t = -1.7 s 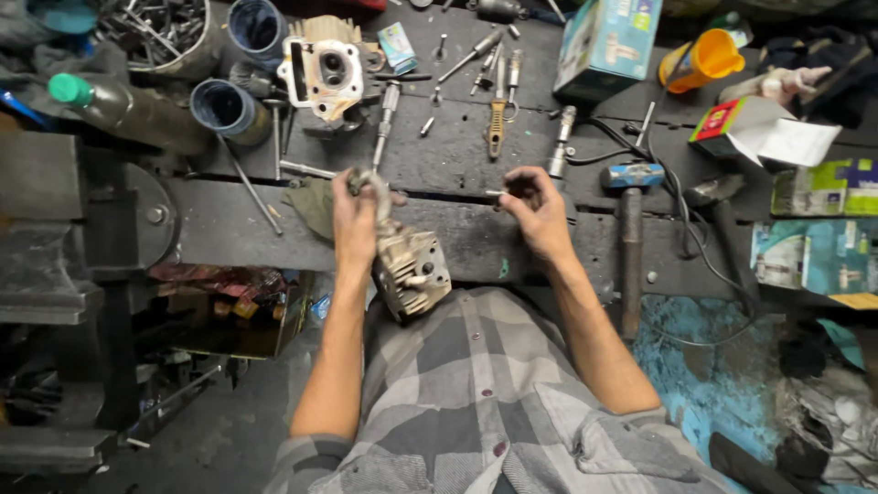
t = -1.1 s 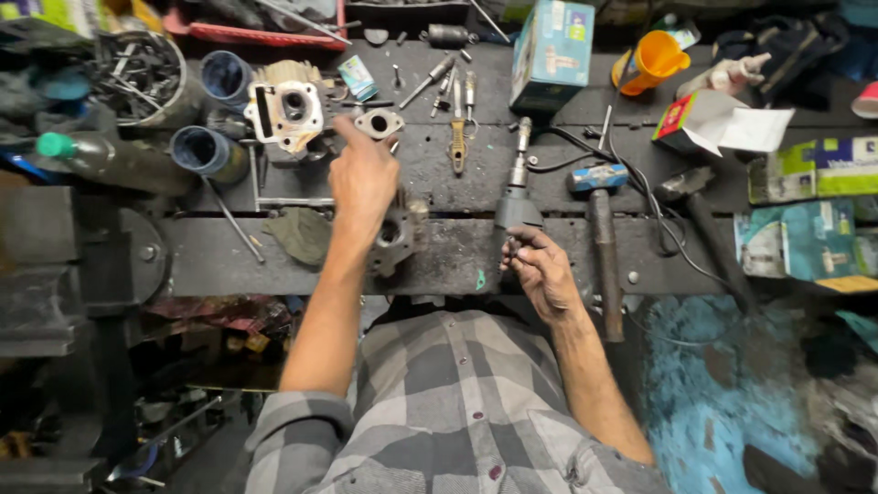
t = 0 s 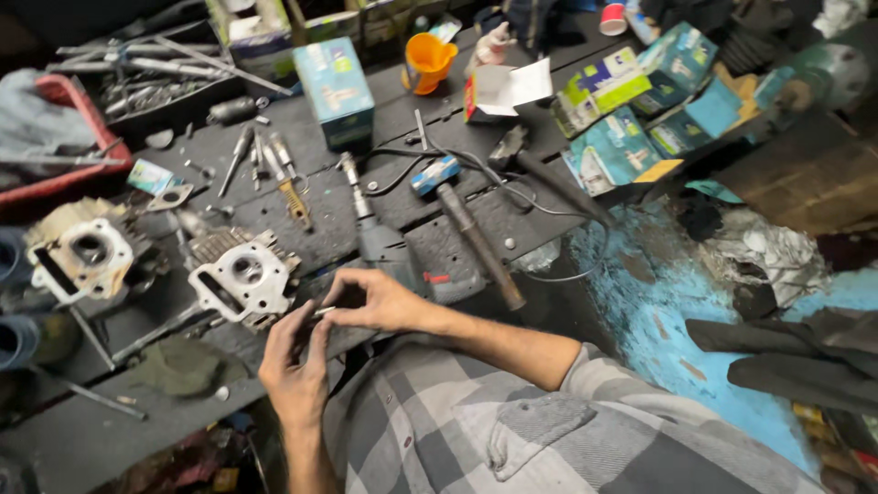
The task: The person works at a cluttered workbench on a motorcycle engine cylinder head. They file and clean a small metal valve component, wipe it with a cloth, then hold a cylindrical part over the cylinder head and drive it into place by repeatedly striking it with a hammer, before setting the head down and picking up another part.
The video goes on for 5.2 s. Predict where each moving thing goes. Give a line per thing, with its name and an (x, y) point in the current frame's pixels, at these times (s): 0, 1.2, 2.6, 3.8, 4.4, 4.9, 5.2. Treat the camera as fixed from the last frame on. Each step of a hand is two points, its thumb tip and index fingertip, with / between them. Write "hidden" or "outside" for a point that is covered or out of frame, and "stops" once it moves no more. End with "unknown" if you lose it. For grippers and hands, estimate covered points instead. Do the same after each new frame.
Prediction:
small metal valve guide: (324, 312) (352, 326) (244, 380) (340, 334) (336, 340) stops
flat metal file with dark handle: hidden hidden hidden (343, 317) (387, 324) (342, 322) (354, 316)
left hand: (324, 322)/(307, 304) (361, 334)/(342, 325) (250, 393)/(238, 377) (341, 343)/(335, 330) (331, 352)/(327, 340) stops
right hand: (331, 321)/(330, 308) (362, 316)/(357, 310) (412, 229)/(414, 226) (357, 350)/(359, 325) (368, 358)/(377, 344) (360, 351)/(369, 338) (365, 350)/(375, 336)

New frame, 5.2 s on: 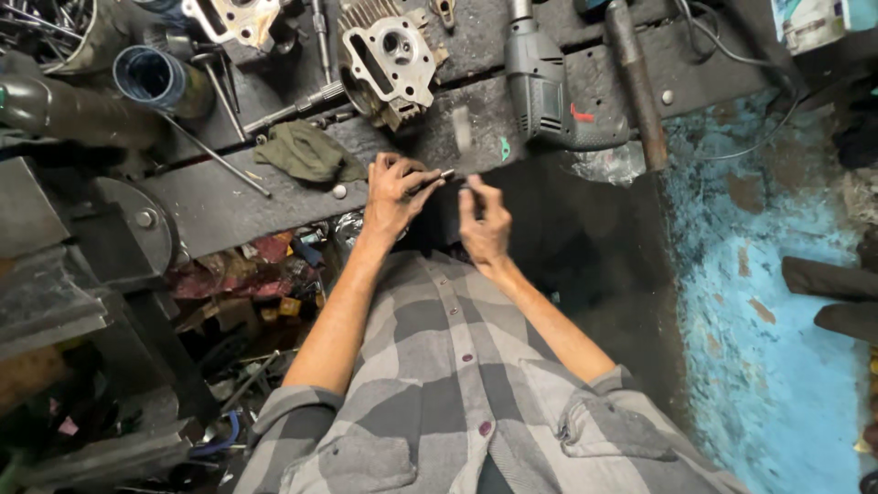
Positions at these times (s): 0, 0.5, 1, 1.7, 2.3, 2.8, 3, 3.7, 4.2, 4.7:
flat metal file with dark handle: (465, 154) (443, 157) (481, 159) (446, 157) (450, 154) (454, 159) (465, 157) (448, 157) (491, 162) (500, 149)
right hand: (471, 191)/(484, 178) (462, 192)/(472, 181) (472, 188)/(480, 174) (453, 192)/(459, 180) (461, 184)/(472, 175) (460, 185)/(469, 174) (456, 187)/(464, 175) (460, 185)/(472, 176) (470, 182)/(480, 170) (476, 180)/(487, 172)

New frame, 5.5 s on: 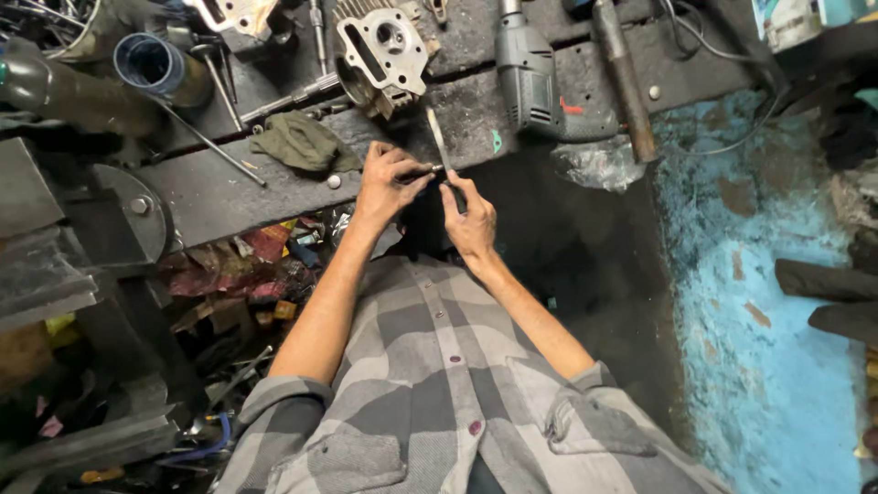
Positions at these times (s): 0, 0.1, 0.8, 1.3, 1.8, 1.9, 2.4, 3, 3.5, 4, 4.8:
flat metal file with dark handle: (443, 152) (443, 151) (475, 154) (437, 153) (452, 153) (439, 152) (476, 154) (469, 161) (477, 151) (441, 148) (433, 152)
right hand: (444, 183)/(453, 169) (441, 185)/(449, 169) (462, 177)/(474, 167) (451, 181)/(463, 173) (448, 185)/(457, 170) (448, 185)/(458, 173) (457, 183)/(465, 170) (454, 184)/(465, 172) (458, 181)/(471, 170) (450, 182)/(460, 171) (446, 185)/(455, 174)

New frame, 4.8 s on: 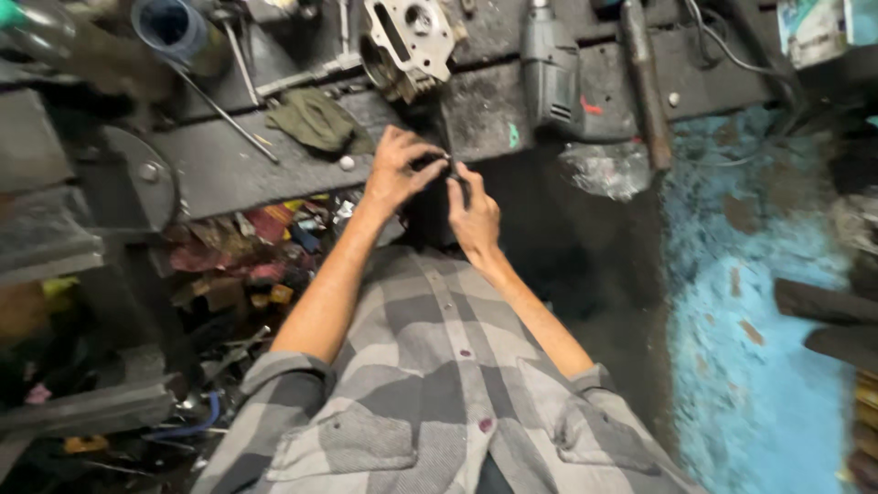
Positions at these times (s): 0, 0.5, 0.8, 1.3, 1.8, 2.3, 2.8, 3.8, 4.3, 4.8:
flat metal file with dark handle: (450, 144) (492, 150) (502, 155) (449, 153) (477, 138) (457, 136) (454, 138) (497, 150) (459, 151) (457, 148)
right hand: (461, 178)/(470, 168) (467, 182)/(479, 171) (475, 180)/(489, 170) (449, 185)/(459, 169) (465, 183)/(481, 166) (460, 186)/(472, 169) (457, 185)/(467, 169) (473, 189)/(489, 175) (468, 187)/(479, 174) (472, 185)/(480, 176)

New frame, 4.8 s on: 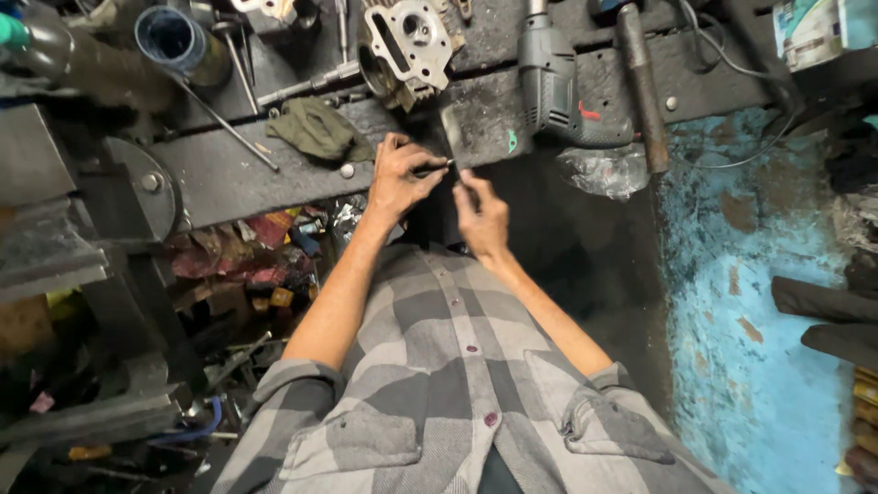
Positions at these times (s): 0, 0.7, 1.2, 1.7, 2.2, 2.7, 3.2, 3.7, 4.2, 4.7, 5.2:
flat metal file with dark handle: (456, 148) (486, 150) (454, 150) (497, 137) (486, 147) (464, 149) (467, 150) (495, 135) (485, 142) (457, 146) (452, 145)

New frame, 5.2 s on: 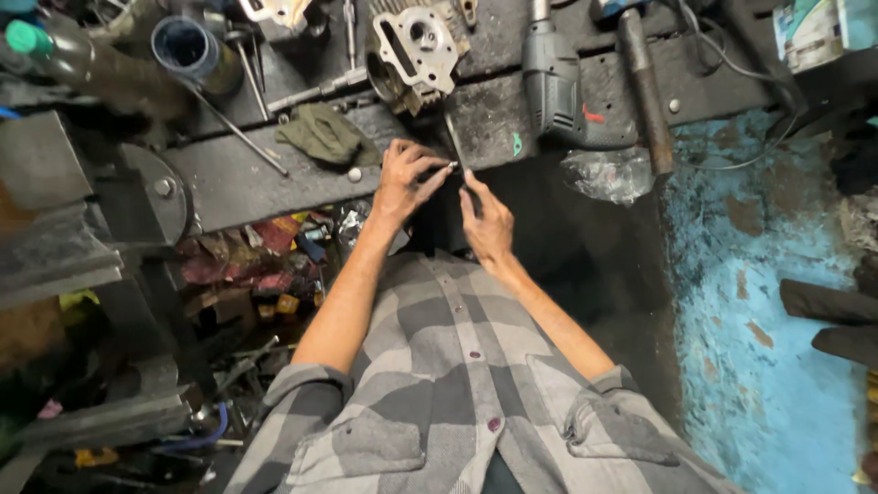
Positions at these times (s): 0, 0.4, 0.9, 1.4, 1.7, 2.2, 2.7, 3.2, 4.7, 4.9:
small metal valve guide: (451, 165) (455, 166) (453, 165) (455, 165) (453, 166) (449, 165) (452, 164) (451, 165) (363, 192) (330, 200)
flat metal file with dark handle: (458, 154) (492, 151) (461, 155) (503, 157) (511, 153) (457, 158) (470, 155) (483, 153) outside outside
left hand: (450, 172)/(448, 160) (449, 172)/(446, 160) (449, 175)/(448, 161) (447, 175)/(444, 164) (447, 175)/(444, 164) (447, 173)/(445, 162) (445, 171)/(443, 158) (445, 173)/(443, 159) (362, 202)/(348, 195) (333, 210)/(318, 206)
right hand: (476, 187)/(483, 176) (481, 186)/(490, 173) (466, 189)/(475, 173) (485, 190)/(494, 175) (481, 189)/(493, 176) (460, 196)/(467, 178) (469, 192)/(481, 175) (465, 193)/(475, 176) outside (377, 89)/(366, 59)

